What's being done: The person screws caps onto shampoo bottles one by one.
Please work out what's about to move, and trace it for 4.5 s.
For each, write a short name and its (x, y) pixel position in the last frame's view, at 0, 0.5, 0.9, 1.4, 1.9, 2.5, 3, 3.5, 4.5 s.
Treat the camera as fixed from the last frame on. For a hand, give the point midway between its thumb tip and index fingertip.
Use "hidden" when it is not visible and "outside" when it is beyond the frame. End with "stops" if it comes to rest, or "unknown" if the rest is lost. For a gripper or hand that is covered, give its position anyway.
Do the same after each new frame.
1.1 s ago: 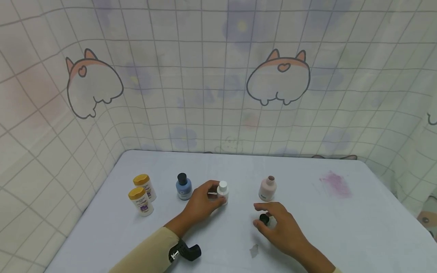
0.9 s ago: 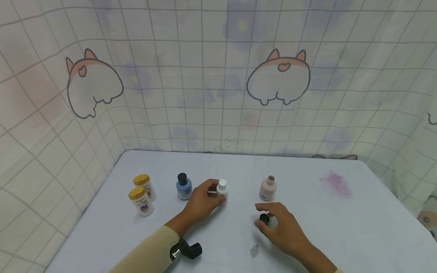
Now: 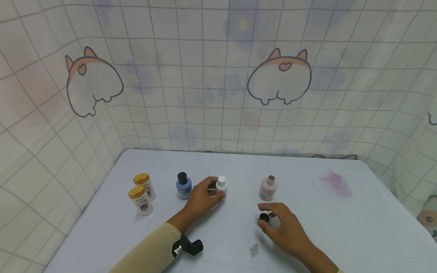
left hand: (222, 185) (222, 182) (223, 179) (227, 175) (240, 183) (248, 189) (252, 190) (254, 189) (261, 186)

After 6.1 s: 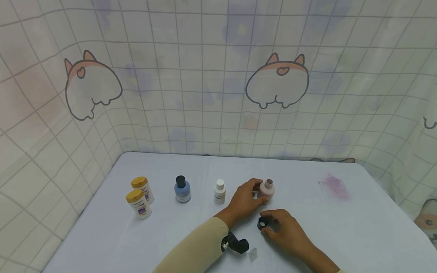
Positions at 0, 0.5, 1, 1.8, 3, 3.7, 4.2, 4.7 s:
pink bottle: (267, 190) (265, 194) (264, 200) (257, 213) (250, 223) stops
black bottle cap: (263, 223) (264, 223) (268, 223) (271, 222) (271, 220) (270, 217) stops
left hand: (264, 188) (262, 192) (261, 198) (254, 210) (247, 218) stops

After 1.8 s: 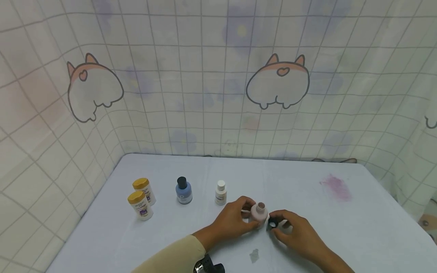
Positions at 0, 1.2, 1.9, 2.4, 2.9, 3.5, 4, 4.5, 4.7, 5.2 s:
pink bottle: (259, 214) (251, 224) stops
black bottle cap: (272, 223) (273, 221) (271, 218) (270, 218) (270, 217) (269, 216) (268, 215) (266, 215) stops
left hand: (256, 210) (249, 219) stops
right hand: (269, 220) (269, 218) (266, 215) (266, 215) (265, 213) (265, 214) (263, 214) (261, 213) (260, 213) (259, 210)

